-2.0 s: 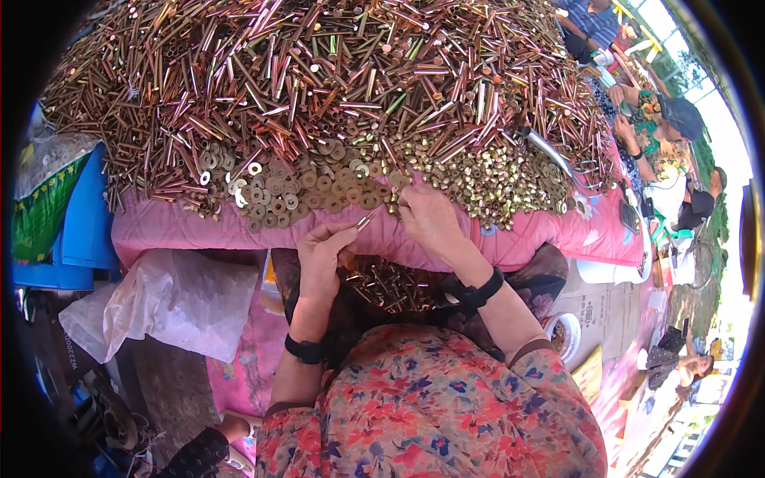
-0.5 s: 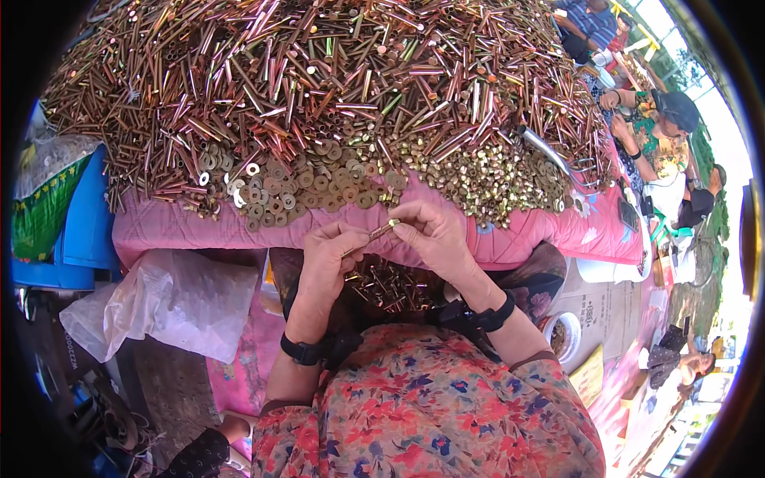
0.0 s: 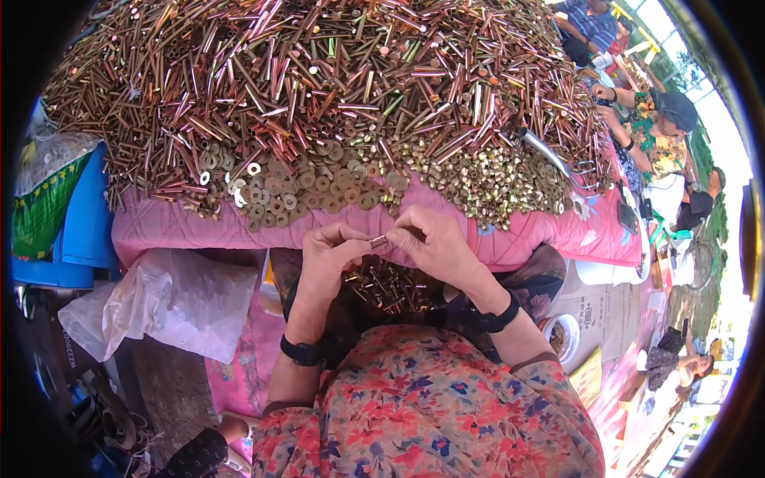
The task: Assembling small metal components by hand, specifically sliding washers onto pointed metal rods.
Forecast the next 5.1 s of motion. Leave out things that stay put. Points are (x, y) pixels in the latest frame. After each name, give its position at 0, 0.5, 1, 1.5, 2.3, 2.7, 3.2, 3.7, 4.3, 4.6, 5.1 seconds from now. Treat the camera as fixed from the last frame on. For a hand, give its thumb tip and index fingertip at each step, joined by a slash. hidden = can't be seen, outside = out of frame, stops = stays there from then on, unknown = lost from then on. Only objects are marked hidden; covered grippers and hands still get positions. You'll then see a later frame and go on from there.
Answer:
brass-coloured metal rod: (373, 244) (378, 244) (404, 286) hidden hidden hidden hidden hidden hidden hidden hidden
brass-coloured metal rod: hidden hidden hidden hidden (389, 123) (326, 162) (361, 214) (362, 222) (372, 219) (349, 233) (340, 221)
small brass nut: (390, 238) (395, 238) (422, 289) hidden hidden hidden hidden hidden hidden hidden hidden
left hand: (368, 242)/(367, 242) (368, 244)/(367, 241) (385, 257)/(387, 253) (392, 147)/(385, 146) (378, 137)/(371, 134) (309, 179)/(305, 173) (357, 209)/(371, 202) (351, 214)/(339, 215) (358, 228)/(360, 221) (346, 241)/(356, 245) (332, 231)/(343, 239)
right hand: (393, 229)/(403, 232) (392, 232)/(400, 234) (395, 227)/(410, 240) (404, 193)/(413, 195) (406, 194)/(413, 195) (402, 188)/(407, 187) (392, 196)/(393, 191) (390, 224)/(386, 222) (393, 215)/(395, 209) (366, 229)/(362, 215) (388, 168)/(394, 158)

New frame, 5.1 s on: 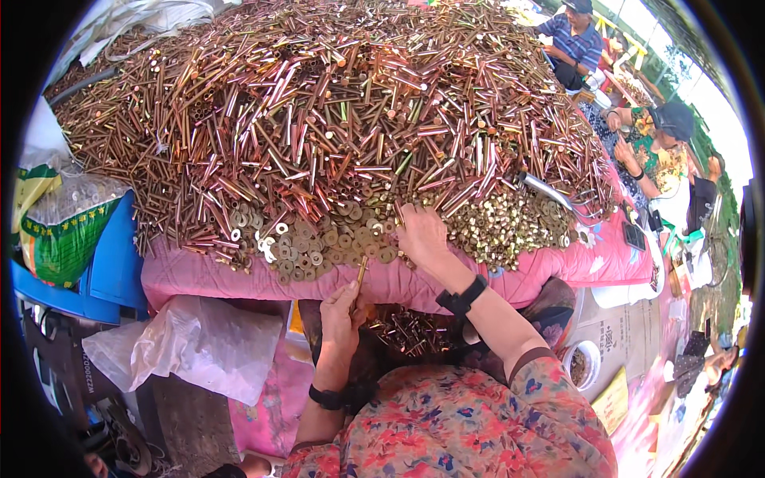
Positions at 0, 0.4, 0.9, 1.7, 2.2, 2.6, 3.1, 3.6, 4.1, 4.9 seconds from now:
brass-coloured metal rod: (361, 274) (359, 266) (364, 282) (369, 275) (375, 276) (384, 274) (391, 275) (393, 283) (399, 291) (407, 294)
copper-coloured metal sleeve: (399, 213) (395, 239) (397, 265) hidden hidden hidden hidden hidden hidden hidden
small brass nut: hidden hidden hidden hidden hidden (403, 255) (407, 261) (407, 274) hidden hidden
left hand: (354, 282)/(364, 289) (350, 275)/(353, 276) (360, 286)/(363, 280) (359, 279)/(361, 280) (365, 278)/(365, 279) (371, 277)/(372, 280) (377, 277)/(377, 280) (384, 284)/(383, 286) (387, 292)/(387, 295) (396, 293)/(395, 296)
right hand: (401, 223)/(406, 213) (416, 241)/(407, 232) (419, 265)/(408, 257) (421, 239)/(425, 234) (418, 240)/(422, 234) (415, 251)/(407, 253) (416, 261)/(406, 254) (412, 275)/(405, 268) (409, 275)/(417, 284) (413, 287)/(422, 287)

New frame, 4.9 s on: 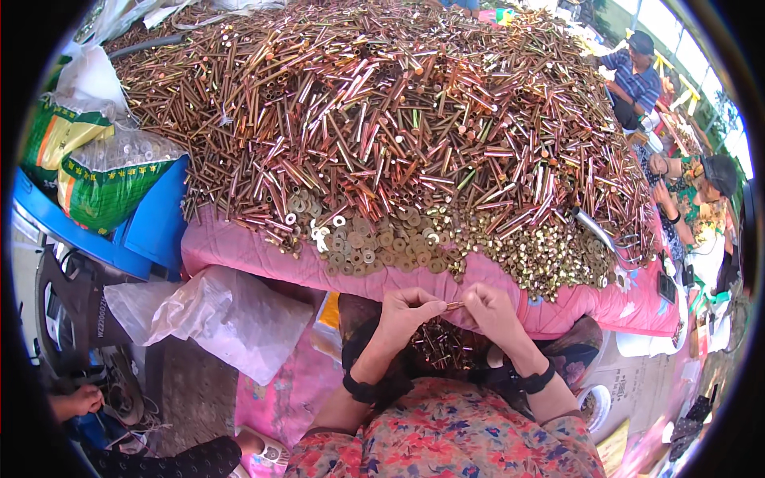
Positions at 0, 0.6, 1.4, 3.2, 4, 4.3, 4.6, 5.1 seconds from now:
brass-coloured metal rod: hidden hidden hidden (414, 247) (427, 304) (416, 284) (375, 283) (404, 288)
copper-coloured metal sleeve: hidden hidden hidden hidden hidden hidden (397, 282) (434, 272)
flat metal washer: hidden hidden hidden hidden (442, 280) (421, 275) (382, 269) (412, 282)
left hand: (442, 303)/(440, 306) (437, 303)/(434, 305) (329, 218)/(326, 210) (405, 220)/(410, 224) (436, 285)/(436, 286) (410, 282)/(414, 277) (372, 278)/(375, 270) (398, 288)/(401, 282)
right hand: (458, 301)/(467, 303) (458, 299)/(464, 303) (456, 301)/(462, 302) (460, 261)/(462, 257) (449, 284)/(449, 281) (438, 285)/(437, 277) (422, 277)/(415, 269) (457, 274)/(453, 266)

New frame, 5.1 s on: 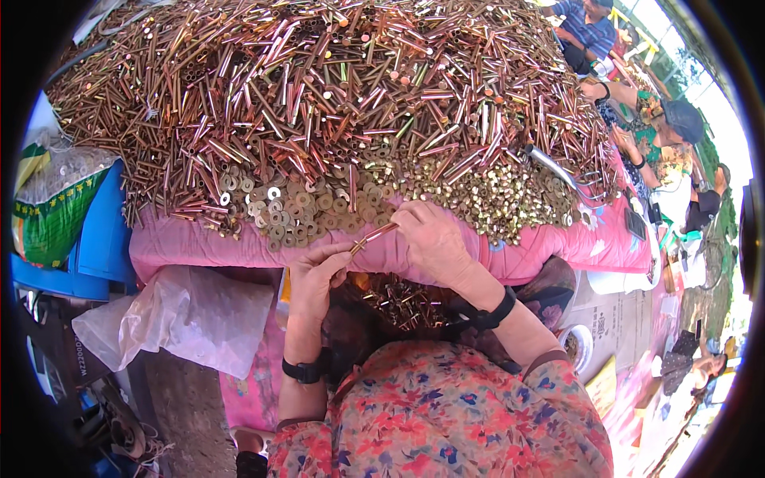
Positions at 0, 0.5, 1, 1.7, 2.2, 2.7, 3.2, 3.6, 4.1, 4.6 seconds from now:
brass-coloured metal rod: (351, 252) (374, 275) (363, 246) (385, 257) (388, 262) (386, 267) (389, 269) (397, 267) (396, 270) hidden
copper-coloured metal sleeve: (381, 231) (379, 271) hidden hidden hidden hidden hidden hidden hidden hidden
small brass nut: hidden hidden hidden (409, 230) (408, 247) (409, 253) (409, 259) (409, 264) hidden hidden
left hand: (344, 253)/(348, 247) (374, 261)/(382, 258) (354, 251)/(355, 251) (376, 252)/(375, 256) (379, 257)/(377, 259) (379, 264)/(376, 266) (381, 269)/(379, 271) (383, 267)/(382, 268) (388, 269)/(384, 271) (390, 232)/(393, 228)
right hand: (406, 229)/(400, 221) (394, 267)/(390, 259) (420, 212)/(415, 205) (420, 237)/(411, 229) (412, 250)/(406, 241) (409, 257)/(407, 253) (403, 262)/(410, 262) (407, 260)/(412, 263) (410, 260)/(415, 268) (404, 210)/(409, 207)

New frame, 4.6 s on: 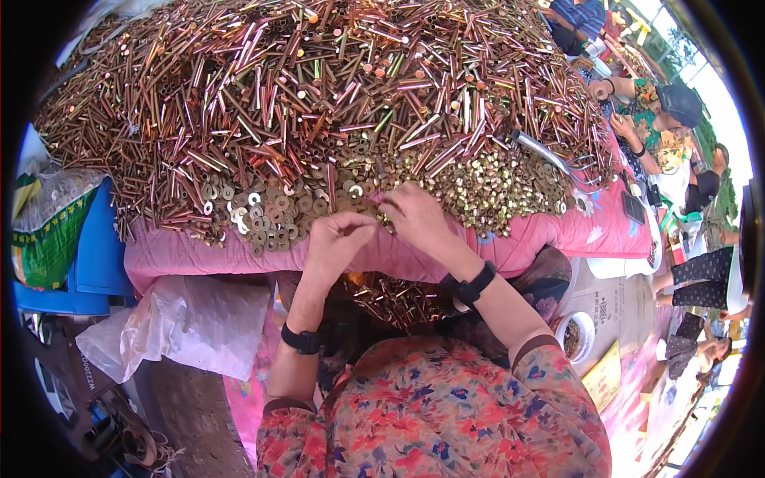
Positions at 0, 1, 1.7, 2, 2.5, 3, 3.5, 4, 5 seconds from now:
brass-coloured metal rod: hidden hidden (344, 173) (350, 246) (377, 282) (349, 252) (356, 243) (359, 260) (362, 256)
flat metal washer: hidden hidden hidden (394, 208) (394, 253) (350, 252) (354, 248) hidden hidden
left hand: (372, 231)/(375, 226) (377, 153)/(369, 148) (325, 184)/(324, 184) (346, 225)/(357, 219) (383, 263)/(387, 255) (345, 256)/(347, 254) (346, 249)/(348, 247) (351, 265)/(353, 260) (351, 258)/(351, 260)
right hand: (387, 206)/(392, 202) (388, 208)/(393, 205) (389, 200)/(395, 202) (403, 204)/(405, 205) (401, 256)/(400, 249) (378, 211)/(383, 203) (429, 182)/(423, 173) (389, 250)/(378, 242) (390, 211)/(390, 205)

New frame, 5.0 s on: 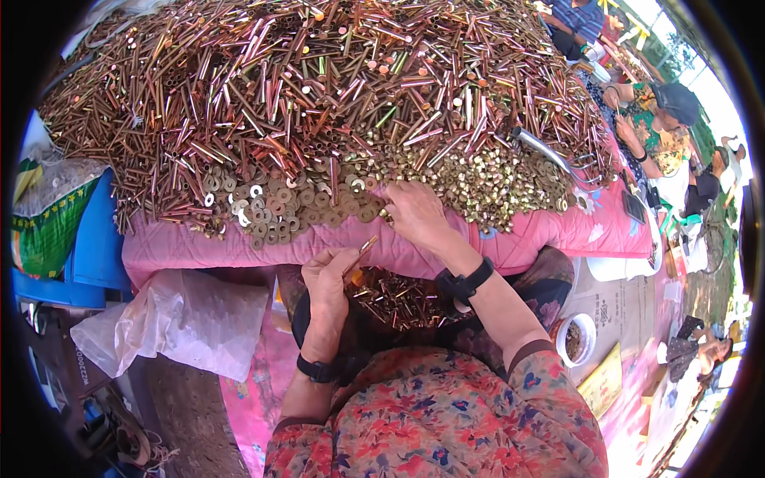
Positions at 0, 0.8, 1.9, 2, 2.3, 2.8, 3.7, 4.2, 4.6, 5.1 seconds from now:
brass-coloured metal rod: (363, 249) (380, 254) (384, 265) (384, 264) (386, 265) hidden hidden hidden hidden hidden
left hand: (352, 250)/(352, 253) (365, 251)/(364, 254) (373, 261)/(371, 262) (373, 261)/(371, 261) (372, 259)/(369, 261) (377, 212)/(374, 208) (354, 172)/(350, 162) (344, 134)/(341, 126) (338, 131)/(337, 120) (381, 230)/(384, 227)
right hand: (392, 206)/(392, 200) (404, 246)/(398, 235) (400, 259)/(407, 251) (401, 259)/(407, 253) (401, 250)/(408, 258) (390, 212)/(401, 209) (378, 213)/(383, 201) (385, 210)/(384, 201) (403, 195)/(405, 190) (400, 225)/(401, 215)

